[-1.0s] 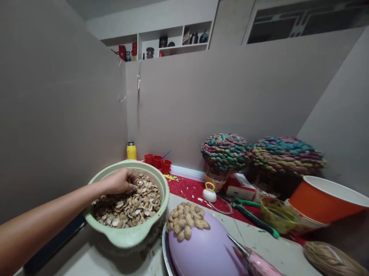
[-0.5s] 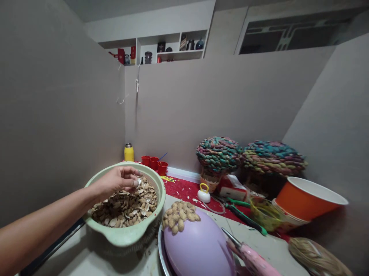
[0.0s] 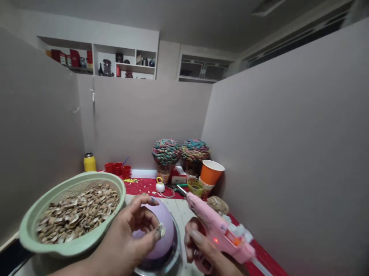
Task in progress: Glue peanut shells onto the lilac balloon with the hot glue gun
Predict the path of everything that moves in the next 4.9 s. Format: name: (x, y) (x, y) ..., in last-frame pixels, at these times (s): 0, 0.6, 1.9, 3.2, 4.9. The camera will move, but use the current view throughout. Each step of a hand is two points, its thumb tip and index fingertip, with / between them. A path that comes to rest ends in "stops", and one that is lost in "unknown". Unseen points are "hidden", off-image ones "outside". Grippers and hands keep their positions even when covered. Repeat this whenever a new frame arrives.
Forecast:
pink hot glue gun: (218, 226) (210, 236) (236, 249) (205, 240) (221, 234)
peanut shell: (161, 229) (183, 240) (180, 237) (182, 244) hidden
left hand: (161, 229)/(158, 207) (182, 241)/(184, 214) (185, 234)/(168, 212) (181, 248)/(174, 222) (200, 266)/(189, 264)
right hand: (192, 228)/(185, 234) (187, 234)/(185, 248) (201, 237)/(197, 234) (188, 244)/(193, 266) (202, 230)/(191, 236)

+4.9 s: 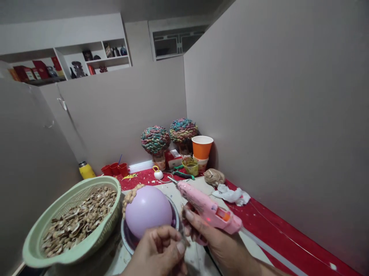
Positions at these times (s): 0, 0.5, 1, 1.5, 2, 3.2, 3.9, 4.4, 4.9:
pink hot glue gun: (206, 206) (222, 173) (211, 187) (208, 199) hidden (203, 220) (201, 226) (204, 222) (207, 218)
peanut shell: hidden hidden hidden hidden hidden (177, 227) (176, 232) (169, 228) (168, 229)
right hand: (186, 208)/(182, 215) (201, 173)/(202, 175) (191, 189)/(189, 194) (187, 199)/(189, 211) unknown

